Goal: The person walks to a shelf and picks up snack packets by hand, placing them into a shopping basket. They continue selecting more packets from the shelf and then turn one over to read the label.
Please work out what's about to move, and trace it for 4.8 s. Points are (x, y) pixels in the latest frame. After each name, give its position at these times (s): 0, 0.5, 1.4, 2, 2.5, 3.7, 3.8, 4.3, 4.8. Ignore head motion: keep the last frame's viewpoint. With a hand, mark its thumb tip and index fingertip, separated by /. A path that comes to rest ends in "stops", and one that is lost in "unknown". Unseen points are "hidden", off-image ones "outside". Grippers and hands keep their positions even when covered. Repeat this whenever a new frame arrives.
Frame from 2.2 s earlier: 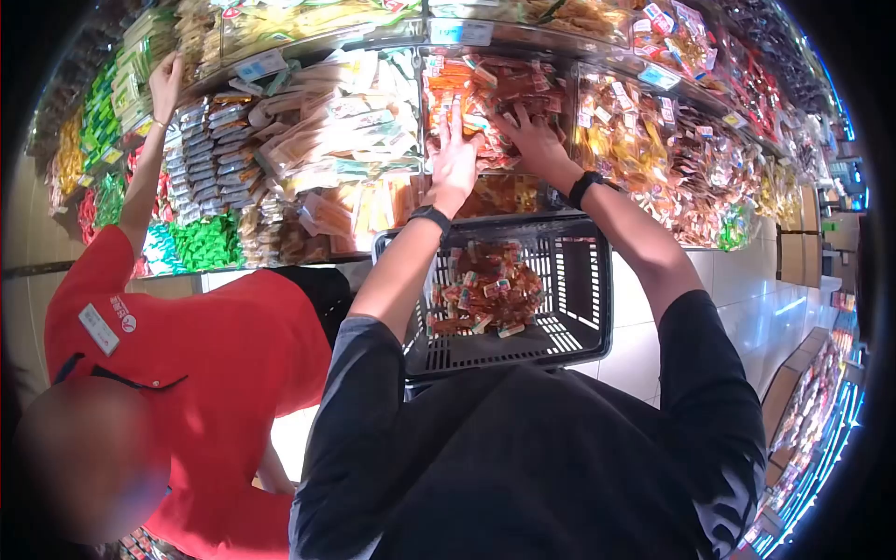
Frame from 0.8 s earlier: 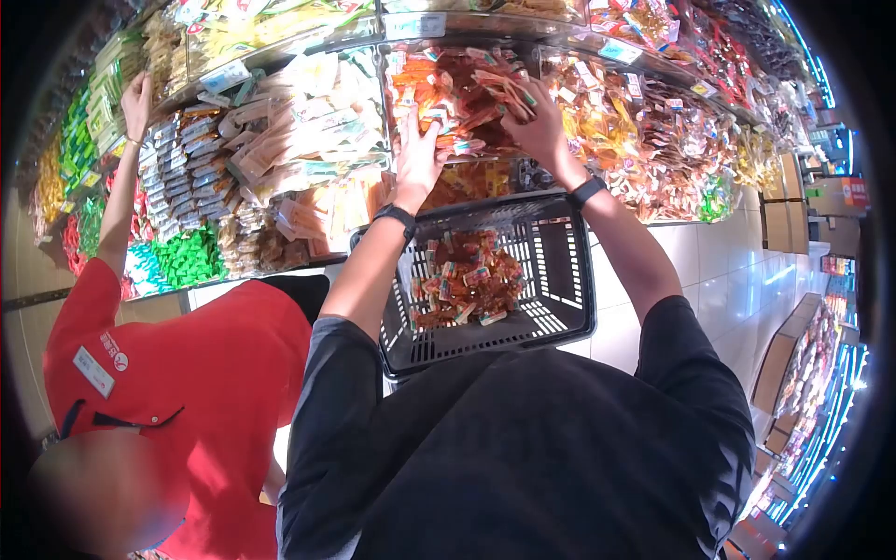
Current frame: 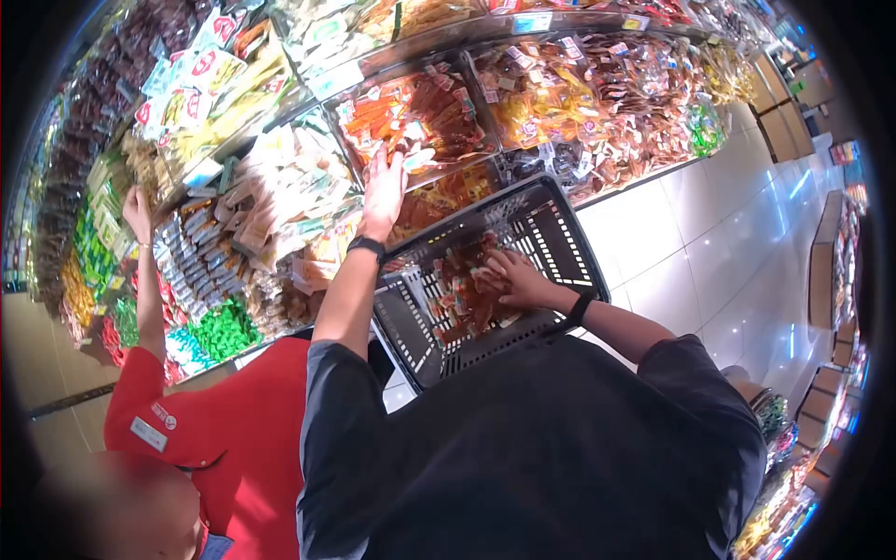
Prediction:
handful of orange snack packets: (389, 151) (454, 197) hidden hidden hidden hidden hidden hidden hidden
large bunch of orange snack packets: (409, 109) (409, 109) (403, 124) (410, 132) (400, 120) (476, 291) (473, 292) (485, 283) (485, 283)
left hand: (403, 171)/(397, 152) (438, 213)/(434, 195) (439, 197)/(397, 143) (400, 151)/(382, 113) (393, 141)/(373, 94) (459, 283)/(454, 262) (430, 222)/(421, 222) (412, 222)/(412, 226) (422, 274)/(423, 283)
right hand: (501, 293)/(492, 256) (511, 189)/(490, 197) (447, 142)/(409, 97) (435, 132)/(396, 94) (425, 127)/(395, 97) (514, 310)/(490, 263) (510, 301)/(490, 260) (509, 288)/(501, 263) (484, 219)/(478, 186)

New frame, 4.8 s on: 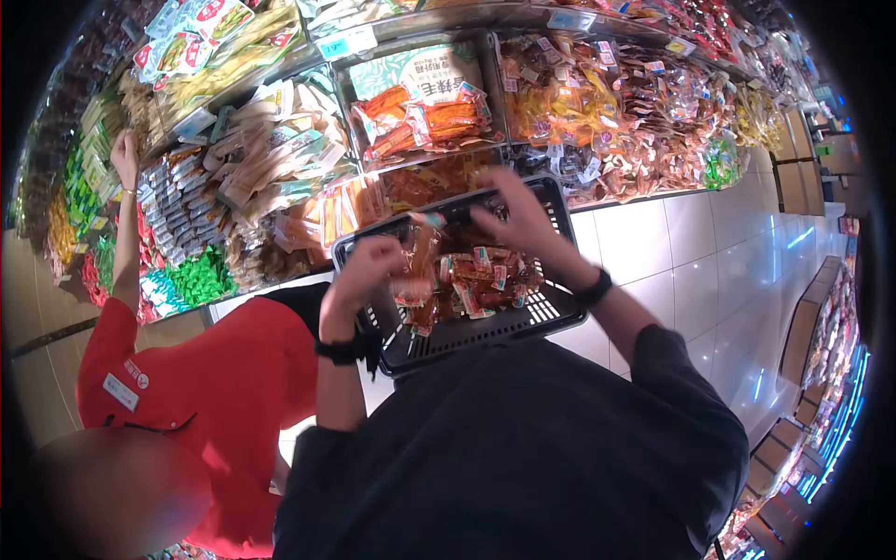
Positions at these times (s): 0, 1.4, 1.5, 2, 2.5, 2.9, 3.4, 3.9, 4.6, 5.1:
bunch of orange snack packets: (420, 120) (429, 121) (430, 119) (428, 117) (423, 114) (462, 273) hidden hidden hidden hidden
small handful of orange snack packets: hidden hidden hidden hidden hidden (450, 138) (439, 143) (437, 135) (500, 274) hidden
few orange snack packets: hidden hidden hidden hidden hidden hidden (404, 153) (406, 140) (420, 134) (436, 158)
left hand: (403, 259)/(403, 267) (399, 139)/(389, 112) (400, 135)/(388, 110) (408, 145)/(398, 127) (417, 128)/(406, 100) (451, 296)/(436, 263) (399, 154)/(396, 133) (415, 152)/(407, 132) (411, 141)/(407, 137) (428, 187)/(420, 174)
right hand: (477, 215)/(477, 179) (458, 159)/(454, 120) (458, 159)/(455, 120) (454, 143)/(450, 118) (468, 141)/(474, 118) (495, 306)/(491, 268) (446, 161)/(452, 126) (455, 141)/(443, 134) (510, 277)/(514, 255) (458, 130)/(452, 126)

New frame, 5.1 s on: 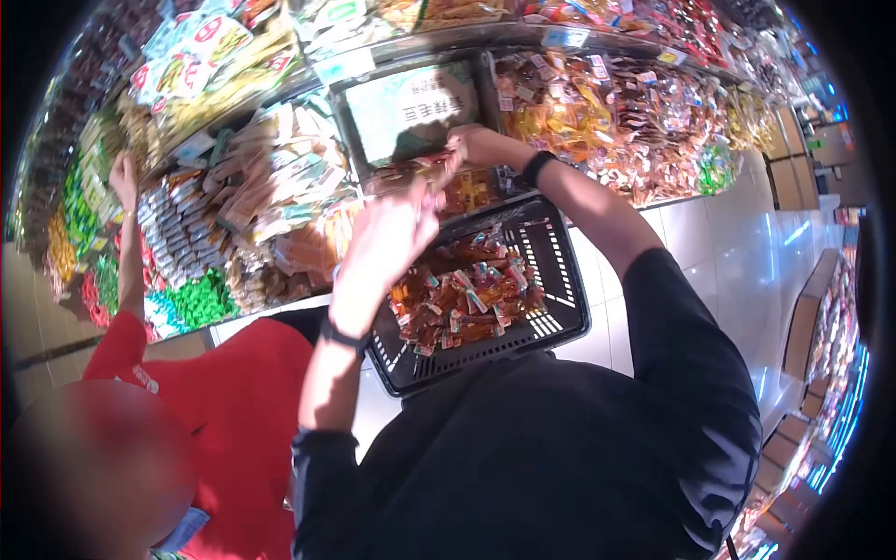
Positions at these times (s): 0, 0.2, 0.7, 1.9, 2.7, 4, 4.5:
few orange snack packets: (437, 182) (457, 286) hidden hidden hidden hidden hidden
handful of red-orange snack packets: hidden (428, 159) (421, 167) (415, 177) (448, 119) hidden hidden
left hand: (430, 212)/(421, 199) (458, 302)/(448, 286) (408, 183)/(407, 167) (367, 204)/(367, 181) (439, 323)/(434, 312) (374, 325)/(355, 320) (367, 316)/(362, 318)
right hand: (456, 151)/(450, 146) (434, 165)/(436, 160) (426, 167)/(431, 154) (449, 179)/(439, 164) (456, 132)/(449, 117) (466, 166)/(478, 163) (554, 273)/(574, 255)

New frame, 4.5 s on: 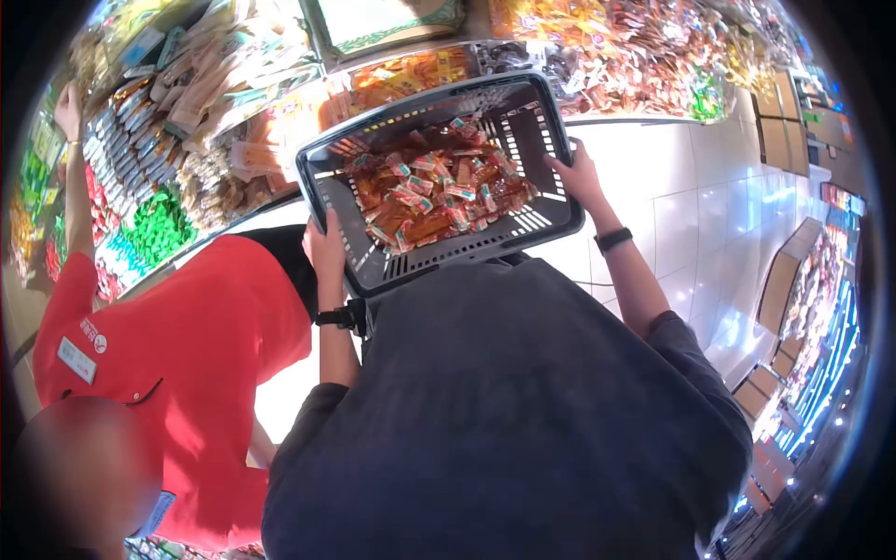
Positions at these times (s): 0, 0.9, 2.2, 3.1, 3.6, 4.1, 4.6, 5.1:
black plastic shopping basket: (442, 185) (439, 183) (430, 169) stops
orange snack packet with red and teal label: hidden hidden (568, 229) (544, 243) (534, 251) (504, 277) (503, 289) (499, 276)
left hand: (331, 209)/(327, 214) (330, 209)/(324, 216) (537, 319)/(536, 290) (511, 349)/(520, 303) (525, 344)/(533, 294) (460, 232)/(463, 268) (452, 248)/(452, 263) (443, 244)/(444, 232)
right hand: (545, 160)/(566, 143) (558, 147)/(581, 134) (620, 144)/(618, 150) (607, 130)/(593, 132) (588, 172)/(583, 177) (550, 247)/(556, 243) (556, 250)/(560, 254) (545, 227)/(553, 237)

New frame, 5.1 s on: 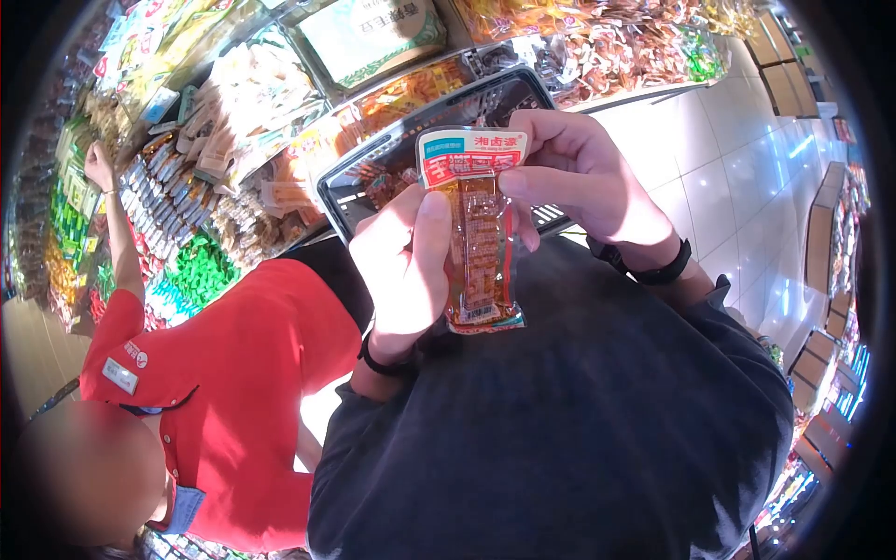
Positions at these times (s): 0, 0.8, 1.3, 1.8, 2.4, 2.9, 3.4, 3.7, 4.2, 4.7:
orange snack packet with red and teal label: (477, 230) (479, 227) (482, 233) (480, 238) (416, 206) (434, 168) (420, 171) (397, 170) (343, 69) hidden
left hand: (417, 207)/(428, 205) (400, 202)/(420, 172) (438, 193)/(483, 191) (443, 197)/(486, 208) (416, 178)/(433, 208) (443, 206)/(455, 193) (416, 219)/(411, 201) (364, 195)/(390, 200) (333, 188)/(356, 186) (351, 210)/(361, 211)
right hand: (505, 174)/(520, 185) (506, 163)/(513, 176) (507, 174)/(497, 174) (501, 178)/(483, 177) (456, 162)/(443, 114) (440, 133)/(437, 129) (436, 148)/(405, 109) (434, 145)/(397, 126) (354, 70)/(346, 65) (414, 98)/(412, 89)

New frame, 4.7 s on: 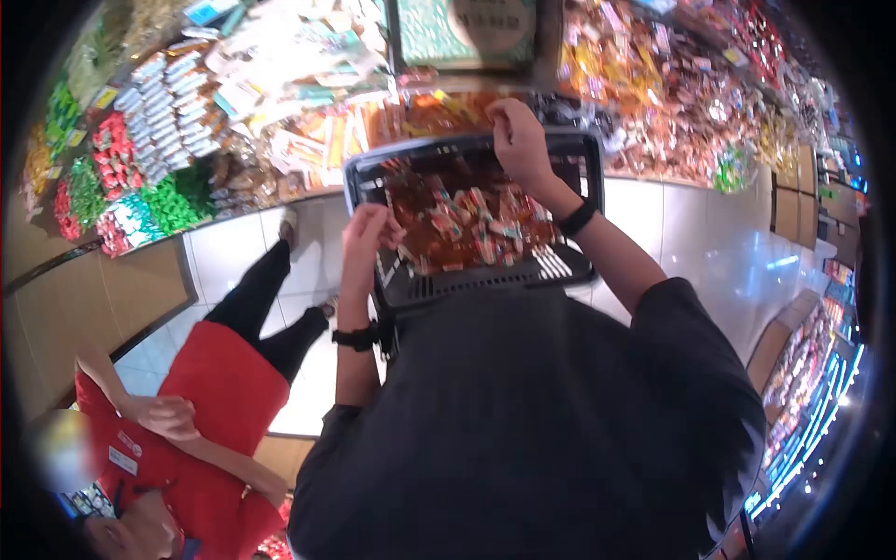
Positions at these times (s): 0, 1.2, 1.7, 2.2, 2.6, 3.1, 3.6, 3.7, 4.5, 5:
orange snack packet with red and teal label: hidden (508, 224) (510, 251) (533, 337) (559, 283) (565, 331) (576, 349) (574, 348) (522, 234) (428, 80)
left hand: (383, 211)/(391, 214) (455, 218)/(488, 222) (464, 243)/(481, 237) (533, 267)/(496, 308) (478, 306)/(489, 300) (525, 376)/(550, 336) (528, 387)/(535, 365) (522, 383)/(538, 351) (494, 270)/(491, 232) (414, 228)/(415, 215)
right hand: (491, 124)/(493, 114) (540, 250)/(537, 222) (546, 270)/(539, 246) (529, 402)/(517, 360) (627, 273)/(621, 262) (634, 287)/(617, 274) (669, 312)/(635, 302) (675, 313)/(637, 303) (551, 248)/(551, 230) (451, 92)/(449, 87)

